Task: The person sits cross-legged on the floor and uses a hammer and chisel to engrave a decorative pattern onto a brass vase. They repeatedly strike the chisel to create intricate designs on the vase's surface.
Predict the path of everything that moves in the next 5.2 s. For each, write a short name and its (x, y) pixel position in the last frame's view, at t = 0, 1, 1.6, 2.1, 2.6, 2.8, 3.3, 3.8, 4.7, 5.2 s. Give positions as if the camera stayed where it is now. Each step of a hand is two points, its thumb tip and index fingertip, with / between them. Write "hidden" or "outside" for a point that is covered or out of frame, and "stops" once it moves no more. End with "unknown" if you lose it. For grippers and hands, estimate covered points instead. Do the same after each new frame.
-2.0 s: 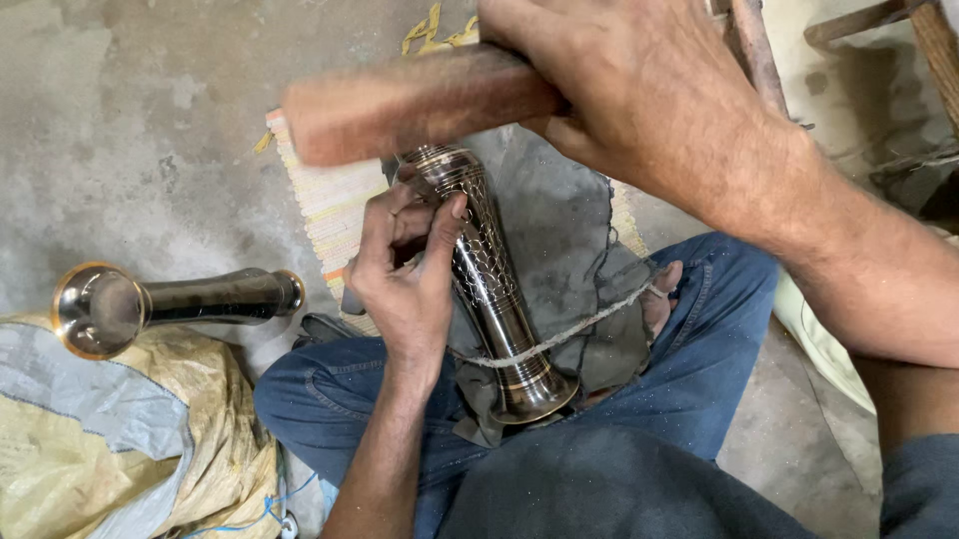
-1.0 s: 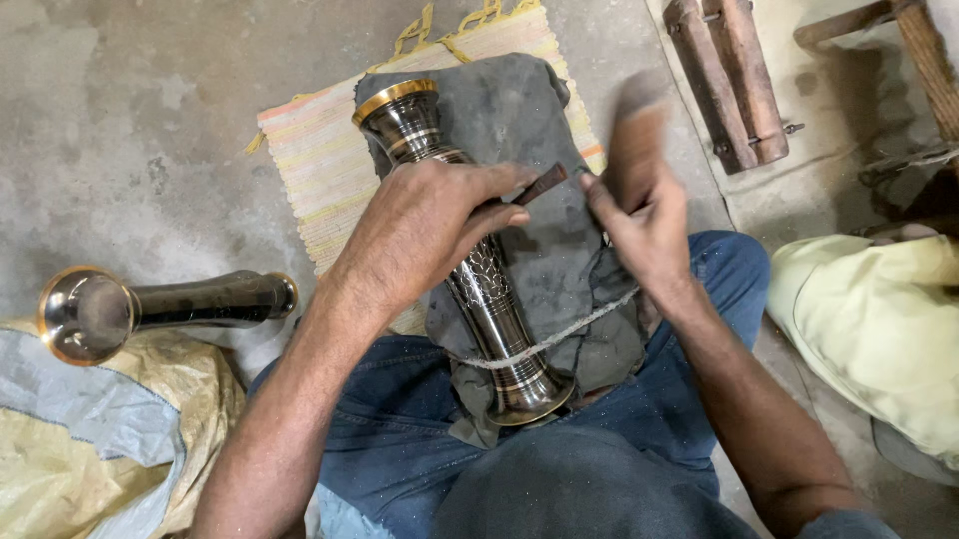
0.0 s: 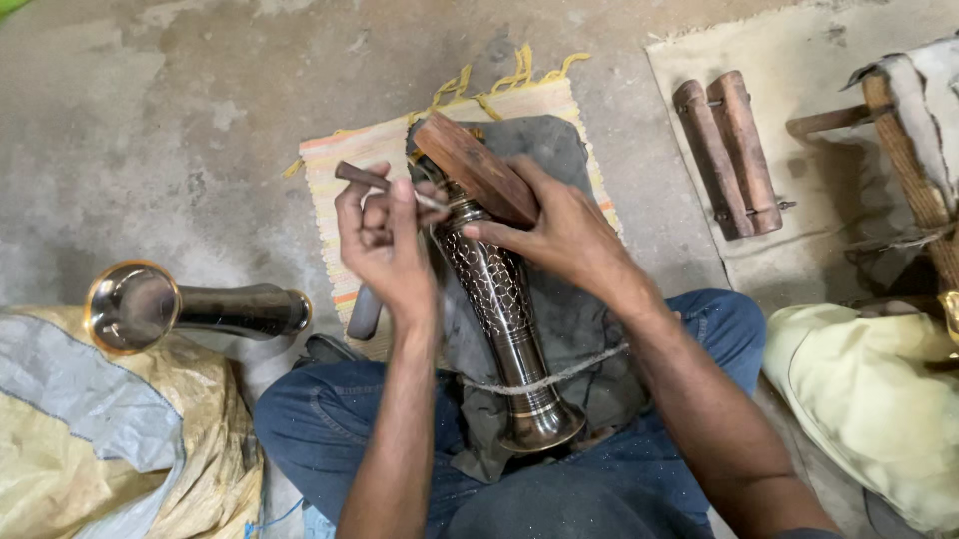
wooden block mallet: (482, 172) (644, 194) (505, 105) (424, 155) (434, 148) (450, 122) (552, 143) (609, 165) (626, 96) (489, 120)
small metal chisel: (388, 186) (517, 233) (454, 207) (434, 238) (436, 231) (439, 223) (481, 209) (504, 198) (489, 187) (449, 212)
left hand: (401, 185)/(383, 166) (505, 263)/(517, 222) (463, 226)/(450, 192) (448, 234)/(421, 233) (452, 235)/(426, 221) (459, 232)/(436, 213) (492, 228)/(476, 193) (501, 227)/(498, 183) (492, 221)/(480, 177) (467, 217)/(446, 198)
right hand: (474, 241)/(507, 176) (617, 177)/(640, 170) (549, 140)/(544, 87) (460, 124)/(442, 101) (486, 119)/(463, 101) (485, 126)/(471, 90) (587, 145)/(574, 110) (603, 198)/(612, 154) (619, 140)/(647, 115) (536, 96)/(514, 73)

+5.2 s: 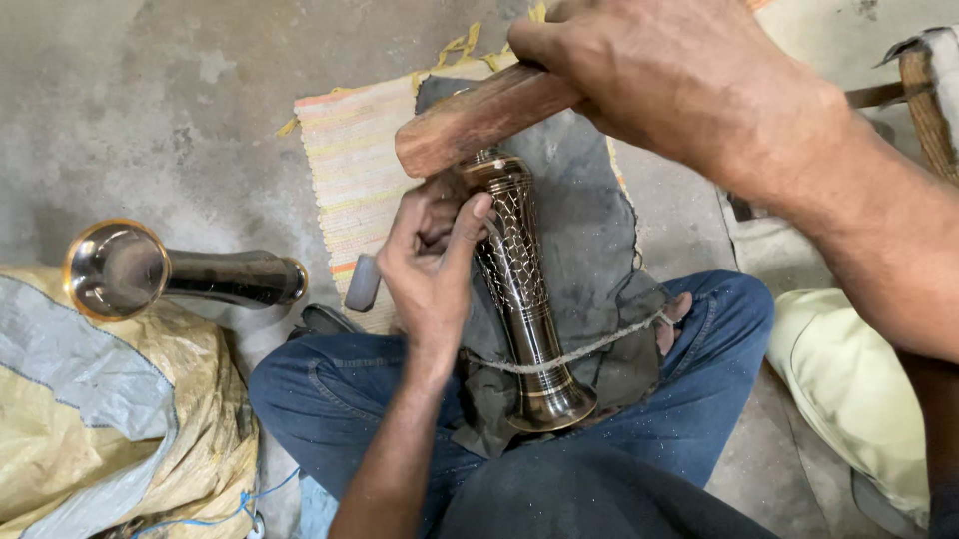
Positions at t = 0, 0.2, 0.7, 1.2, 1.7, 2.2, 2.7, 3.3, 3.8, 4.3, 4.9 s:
wooden block mallet: (517, 102) (470, 83) (476, 132) (555, 79) (622, 143) (668, 172) (658, 224) (581, 111) (456, 72) (422, 108) (374, 144)
small metal chisel: (462, 198) (445, 206) (459, 210) (489, 168) (544, 183) (554, 164) (567, 215) (489, 172) (451, 184) (440, 189) (434, 211)
left hand: (481, 204)/(459, 183) (464, 206)/(439, 208) (475, 212)/(447, 203) (506, 201)/(480, 159) (542, 215)/(532, 175) (545, 203)/(552, 153) (539, 232)/(565, 203) (494, 201)/(483, 163) (470, 200)/(448, 165) (462, 200)/(439, 175) (455, 210)/(434, 213)
right hand: (570, 80)/(550, 52) (518, 64)/(521, 45) (528, 81)/(498, 50) (593, 117)/(582, 50) (638, 163)/(654, 130) (666, 188)/(684, 163) (659, 195)/(682, 197) (619, 121)/(630, 84) (528, 78)/(533, 45) (497, 53)/(505, 56) (494, 72)/(468, 57)

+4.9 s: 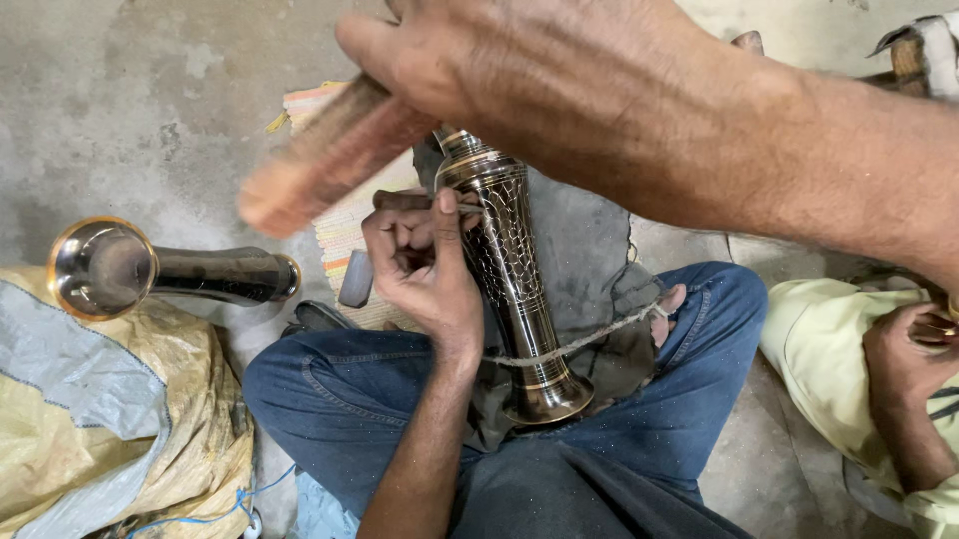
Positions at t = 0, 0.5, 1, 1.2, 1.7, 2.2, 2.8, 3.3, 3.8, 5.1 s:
wooden block mallet: (360, 135) (415, 149) (483, 93) (535, 78) (583, 102) (687, 168) (603, 44) (434, 92) (332, 150) (631, 115)
small metal chisel: (427, 204) (436, 205) (457, 173) (472, 164) (470, 151) (553, 201) (482, 150) (430, 179) (413, 218) (549, 131)
left hand: (449, 203)/(427, 206) (455, 204)/(417, 196) (476, 188)/(446, 158) (490, 181)/(463, 139) (492, 184)/(479, 143) (524, 223)/(553, 185) (487, 185)/(469, 138) (446, 185)/(420, 156) (428, 210)/(407, 225) (551, 168)/(539, 119)
right hand: (484, 54)/(455, 39) (495, 80)/(488, 57) (559, 52)/(550, 28) (593, 64)/(574, 25) (614, 139)/(625, 108) (637, 156)/(665, 154) (628, 94)/(646, 55) (495, 27)/(480, 11) (409, 101)/(382, 76) (633, 164)/(660, 105)

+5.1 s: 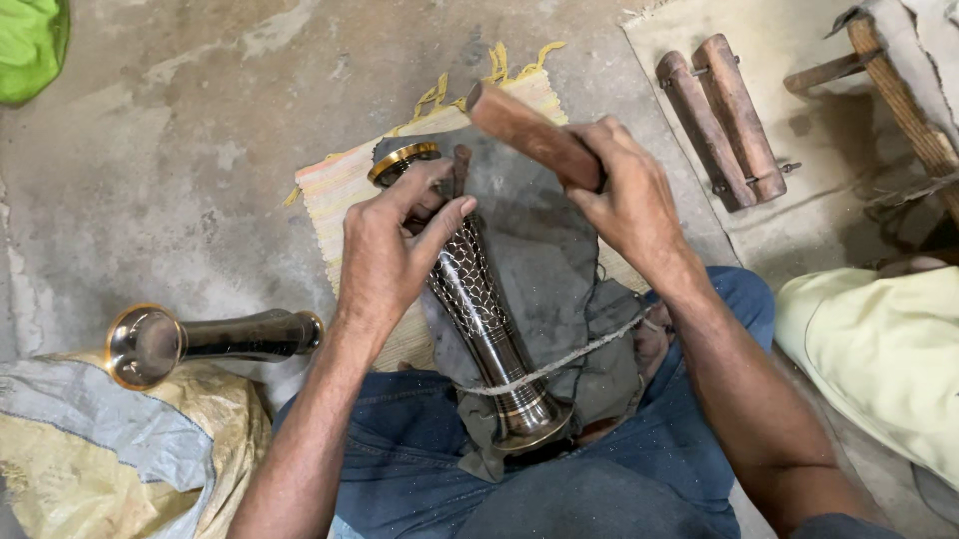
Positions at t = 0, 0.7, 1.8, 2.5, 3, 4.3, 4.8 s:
wooden block mallet: (547, 142) (579, 213) (603, 200) (532, 144) (408, 100) (338, 191) (337, 187)
small metal chisel: (458, 175) (507, 204) (496, 205) (449, 184) (394, 190) (377, 243) (376, 235)
left hand: (466, 208)/(449, 167) (486, 233)/(498, 199) (476, 232)/(497, 204) (455, 205)/(439, 161) (412, 212)/(376, 174) (392, 241)/(368, 244) (395, 231)/(372, 232)
right hand: (562, 185)/(570, 128) (579, 213)/(598, 190) (583, 213)/(594, 201) (565, 154)/(568, 129) (460, 112)/(455, 90) (381, 143)/(373, 118) (388, 120)/(371, 108)

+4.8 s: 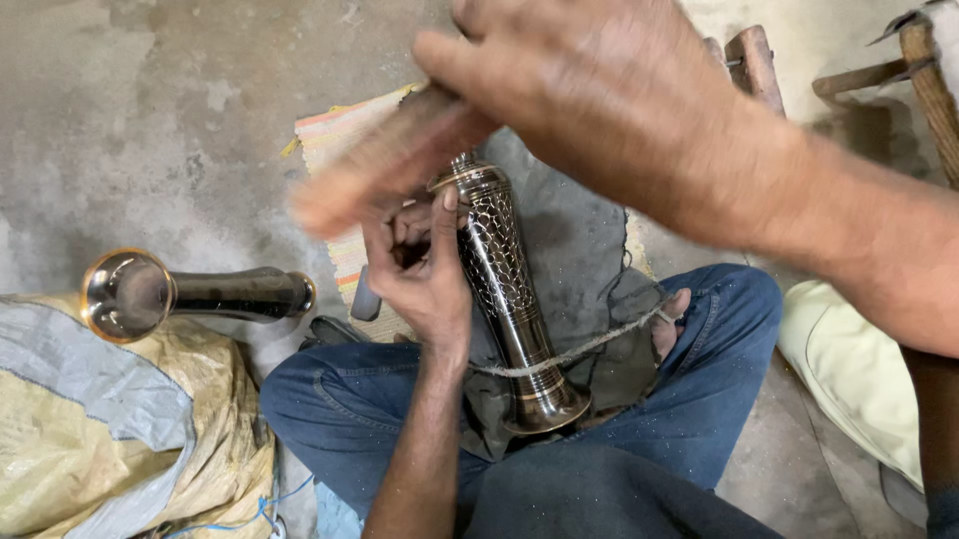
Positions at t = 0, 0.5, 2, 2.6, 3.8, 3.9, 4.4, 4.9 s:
wooden block mallet: (417, 142) (526, 86) (595, 55) (469, 65) (436, 137) (444, 93) (461, 78) (443, 27)
small metal chisel: (426, 201) (460, 161) (482, 144) (442, 168) (390, 275) (398, 271) (439, 165) (432, 174)
left hand: (446, 199)/(421, 198) (476, 178)/(447, 141) (489, 180)/(471, 136) (463, 181)/(433, 154) (401, 276)/(392, 264) (411, 272)/(400, 260) (461, 184)/(425, 156) (455, 185)/(415, 163)
right hand: (482, 74)/(472, 56) (574, 74)/(570, 37) (608, 109)/(615, 68) (539, 75)/(545, 38) (422, 170)/(429, 119) (433, 159)/(450, 105) (464, 123)/(476, 71) (515, 55)/(504, 2)

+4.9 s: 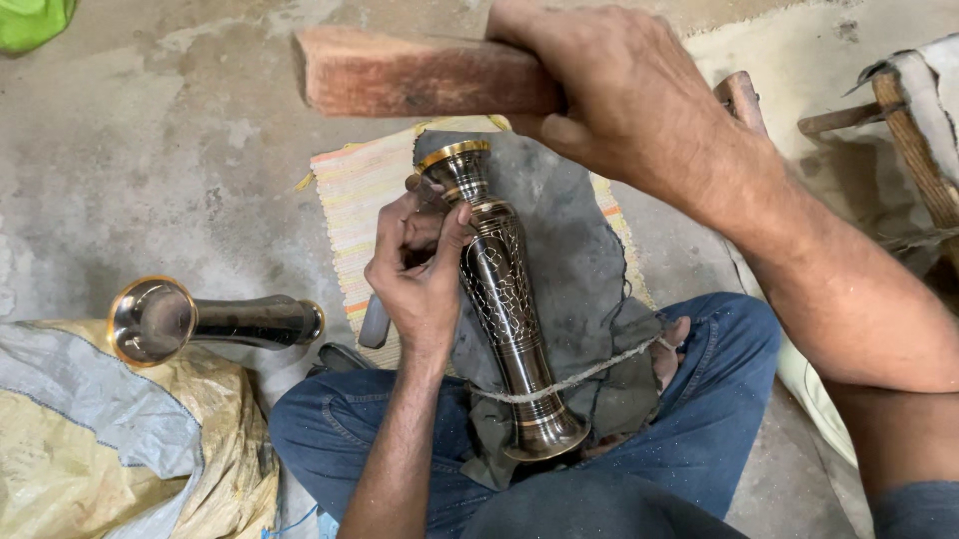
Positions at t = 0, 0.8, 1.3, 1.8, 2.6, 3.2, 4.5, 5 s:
wooden block mallet: (457, 78) (607, 113) (626, 198) (663, 175) (407, 96) (471, 100) (591, 158) (486, 98)
small metal chisel: (439, 204) (504, 179) (538, 207) (484, 188) (423, 204) (445, 206) (440, 199) (444, 195)
left hand: (461, 215)/(423, 194) (504, 218)/(493, 167) (525, 237)/(539, 194) (491, 220)/(489, 175) (445, 216)/(416, 189) (460, 222)/(434, 188) (450, 218)/(440, 173) (455, 216)/(440, 181)
right hand: (519, 102)/(511, 58) (596, 165)/(615, 136) (633, 202)/(646, 186) (624, 187)/(657, 179) (479, 91)/(469, 69) (526, 121)/(506, 68) (597, 183)/(604, 145) (536, 128)/(521, 76)

